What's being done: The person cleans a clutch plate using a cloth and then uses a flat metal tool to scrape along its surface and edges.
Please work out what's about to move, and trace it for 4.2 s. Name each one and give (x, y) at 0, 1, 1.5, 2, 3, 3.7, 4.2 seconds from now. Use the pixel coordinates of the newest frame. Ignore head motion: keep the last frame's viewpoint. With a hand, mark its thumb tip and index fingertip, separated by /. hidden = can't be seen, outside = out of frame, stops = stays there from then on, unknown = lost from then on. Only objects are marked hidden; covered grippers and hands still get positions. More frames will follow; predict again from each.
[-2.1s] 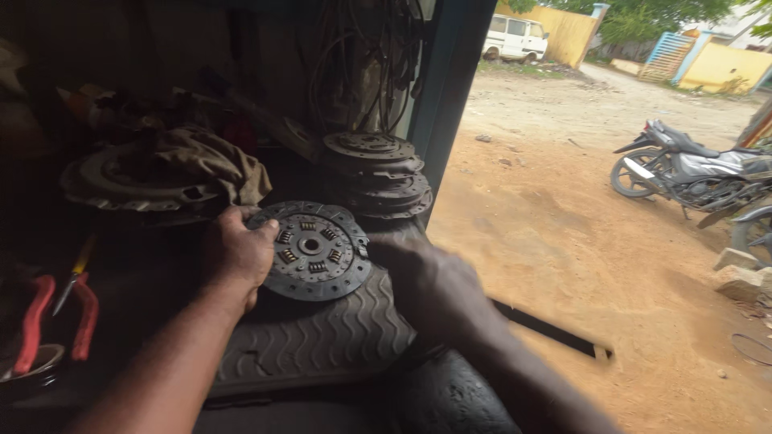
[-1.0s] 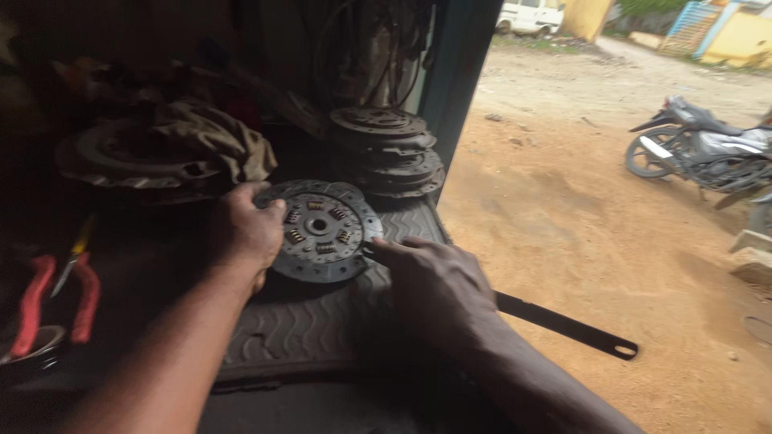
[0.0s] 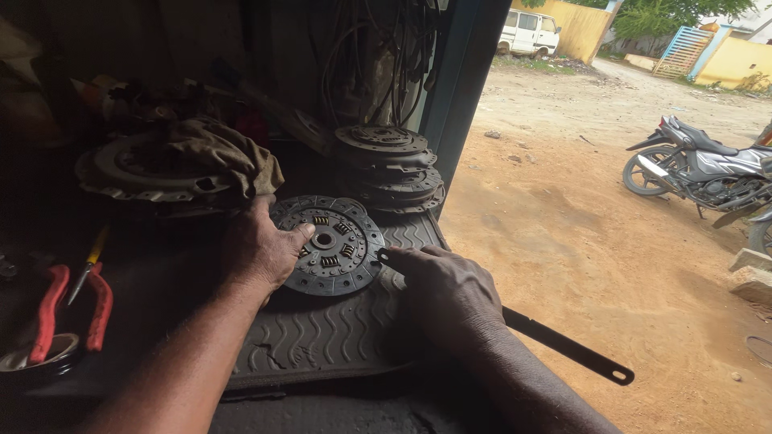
left hand: (313, 229)/(271, 199) (285, 211)/(268, 202) (280, 210)/(262, 201) (286, 210)/(277, 213) (286, 210)/(268, 205) stops
right hand: (401, 297)/(384, 242) (397, 303)/(371, 264) (385, 305)/(370, 268) (380, 288)/(367, 258) (396, 304)/(374, 264) (397, 302)/(370, 264) (387, 303)/(368, 263)

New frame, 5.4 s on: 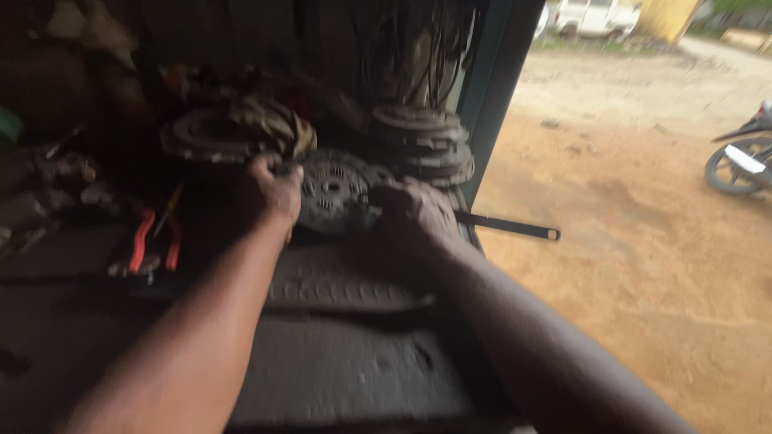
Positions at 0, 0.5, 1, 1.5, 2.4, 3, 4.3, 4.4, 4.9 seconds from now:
round metal clutch plate with springs: (333, 189) (332, 185) (338, 187) (338, 180) (337, 174) (326, 167) (324, 167) (324, 165) (332, 168)
long flat black metal blade: (464, 218) (473, 216) (479, 222) (474, 216) (471, 230) (461, 230) (451, 225) (452, 228) (445, 223)
left hand: (301, 165)/(281, 157) (300, 162)/(278, 155) (303, 161)/(280, 157) (307, 155)/(286, 149) (289, 140)/(286, 144) (281, 128)/(278, 122) (275, 130)/(280, 130) (273, 126)/(280, 129) (288, 130)/(287, 125)
right hand: (386, 208)/(370, 194) (392, 203)/(378, 191) (391, 200)/(377, 192) (384, 197)/(380, 199) (380, 205)/(377, 204) (367, 202)/(365, 197) (361, 204)/(360, 204) (359, 211)/(360, 211) (356, 209)/(351, 205)

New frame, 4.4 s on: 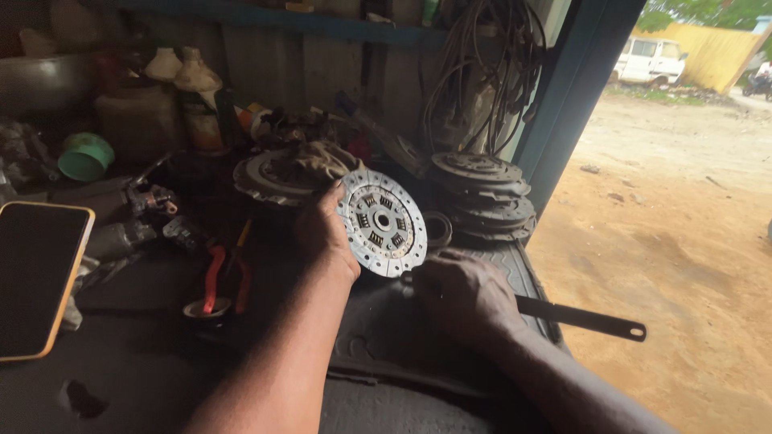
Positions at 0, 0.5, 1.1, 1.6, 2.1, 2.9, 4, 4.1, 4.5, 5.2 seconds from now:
round metal clutch plate with springs: (382, 222) (390, 225) (374, 218) (367, 221) (372, 219) (371, 215) (372, 216) (373, 216) (370, 218) (371, 208)
long flat black metal blade: (522, 305) (514, 298) (515, 301) (521, 304) (511, 297) (511, 300) (497, 298) stops
left hand: (339, 183)/(343, 184) (351, 187)/(351, 181) (338, 172)/(335, 167) (331, 177)/(340, 176) (334, 180)/(333, 163) (324, 176)/(331, 170) (324, 177)/(332, 176) stops
right hand: (421, 277)/(421, 276) (418, 274)/(412, 268) (416, 273)/(409, 261) (418, 274)/(403, 255) (412, 280)/(401, 255) (415, 278)/(398, 257) (399, 274)/(386, 256) (400, 271)/(390, 256) (400, 270)/(392, 262) (403, 268)/(393, 261)

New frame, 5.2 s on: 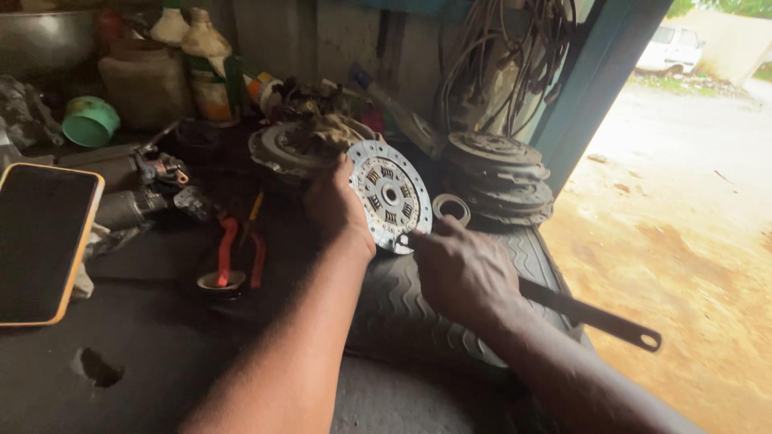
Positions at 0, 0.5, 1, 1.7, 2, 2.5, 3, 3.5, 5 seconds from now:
long flat black metal blade: (525, 288) (533, 296) (536, 297) (530, 304) (532, 306) (528, 291) (532, 307) (553, 302) (527, 293)
left hand: (342, 160)/(351, 160) (363, 157)/(361, 155) (355, 163)/(357, 153) (358, 162)/(362, 150) (352, 162)/(355, 149) (354, 166)/(357, 152) (363, 162)/(367, 156) (367, 167)/(368, 155) (363, 171)/(362, 152)
right hand: (424, 258)/(413, 250) (432, 257)/(419, 239) (437, 255)/(427, 238) (423, 270)/(409, 249) (424, 266)/(410, 251) (432, 259)/(420, 253) (422, 288)/(407, 275) (446, 267)/(432, 253) (429, 256)/(416, 244)

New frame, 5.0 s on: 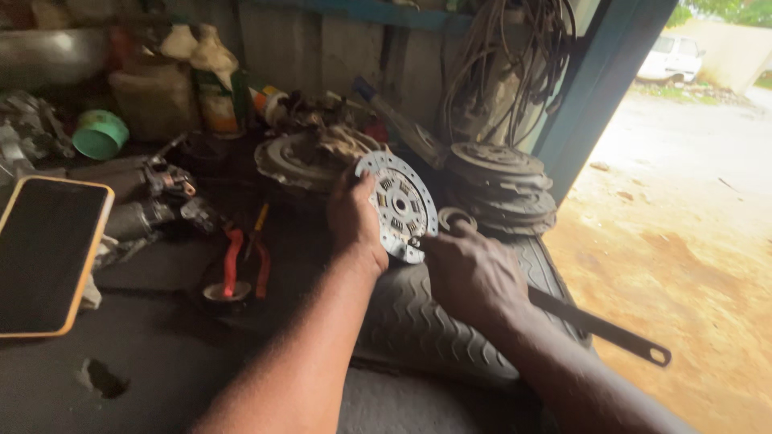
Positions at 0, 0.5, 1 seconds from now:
long flat black metal blade: (534, 297) (538, 312) (537, 312)
right hand: (436, 258)/(422, 246) (430, 277)/(417, 265) (427, 291)/(418, 274)

